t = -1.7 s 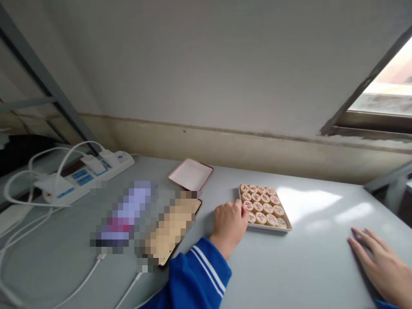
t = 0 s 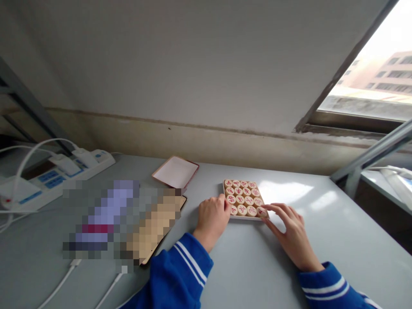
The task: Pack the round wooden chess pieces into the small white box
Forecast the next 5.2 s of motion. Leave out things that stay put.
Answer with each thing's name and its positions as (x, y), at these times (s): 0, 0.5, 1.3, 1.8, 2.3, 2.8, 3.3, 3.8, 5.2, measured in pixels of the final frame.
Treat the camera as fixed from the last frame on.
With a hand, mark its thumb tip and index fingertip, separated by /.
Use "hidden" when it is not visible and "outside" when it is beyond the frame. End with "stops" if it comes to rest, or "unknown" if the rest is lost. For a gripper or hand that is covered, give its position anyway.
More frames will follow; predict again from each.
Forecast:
printed box lid with white inside: (175, 173) (175, 173) (232, 177) (275, 200) (252, 199) (247, 200) (247, 202) (248, 206) (248, 205)
round wooden chess piece: (262, 212) (270, 214) (264, 221) stops
left hand: (225, 201)/(224, 206) (208, 185)/(206, 175) (242, 186)/(238, 180) (255, 194)/(247, 175) (238, 195)/(228, 178) (230, 196)/(223, 180) (231, 201)/(224, 182) (233, 199)/(226, 183) (237, 198)/(226, 183)
right hand: (264, 217)/(262, 208) (265, 214)/(261, 209) (271, 215)/(272, 198) (287, 221)/(301, 197) (261, 220)/(260, 198) (259, 223)/(256, 200) (257, 227)/(255, 201) (267, 222)/(259, 202) (264, 225)/(262, 201)

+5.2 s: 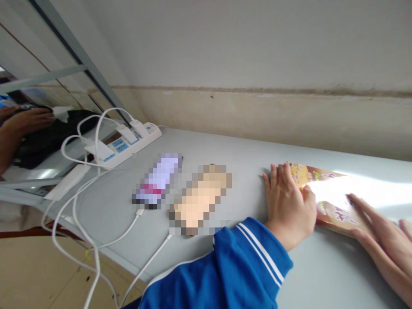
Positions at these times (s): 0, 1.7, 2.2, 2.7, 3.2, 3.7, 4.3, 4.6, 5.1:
printed box lid with white inside: (327, 199) hidden hidden hidden outside stops
round wooden chess piece: hidden (355, 183) (355, 183) (355, 183) (355, 183) (356, 190) (384, 201) (382, 200) (381, 198)
round wooden chess piece: hidden (352, 199) (352, 199) (352, 199) (352, 199) (352, 199) (352, 199) (352, 199) (362, 203)
left hand: (308, 187)/(289, 164) (292, 170)/(295, 159) (286, 172)/(292, 156) (284, 180)/(292, 161) (287, 182)/(298, 163) (287, 181)/(299, 166) (286, 181)/(299, 167) (286, 175)/(296, 165) (286, 177)/(296, 166)

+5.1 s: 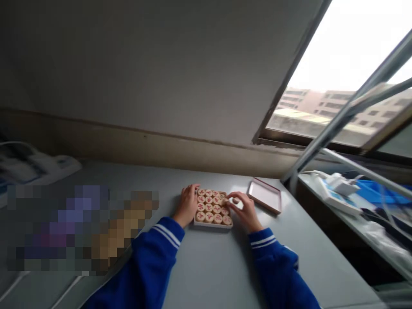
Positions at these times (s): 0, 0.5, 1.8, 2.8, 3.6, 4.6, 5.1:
round wooden chess piece: (225, 203) (241, 204) (242, 204) (242, 204) hidden hidden hidden
round wooden chess piece: (225, 211) (225, 211) (240, 217) hidden hidden hidden hidden
right hand: (227, 201)/(228, 199) (240, 201)/(243, 200) (237, 215)/(243, 216) (229, 215)/(231, 214) (235, 201)/(231, 193) (244, 201)/(238, 192) (243, 202)/(237, 192)

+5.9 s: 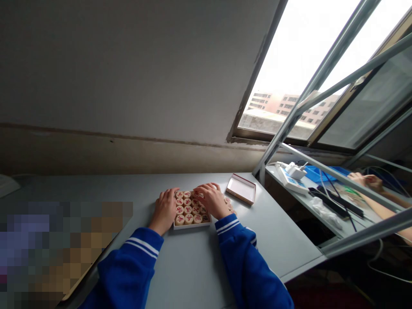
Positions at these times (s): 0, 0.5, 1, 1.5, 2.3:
round wooden chess piece: (196, 194) (220, 197) hidden hidden hidden
round wooden chess piece: (195, 203) (195, 203) (197, 202) (221, 202) hidden
right hand: (197, 195)/(195, 192) (219, 198)/(216, 196) (196, 204)/(194, 200) (221, 203)/(219, 200) (206, 212)/(203, 203)

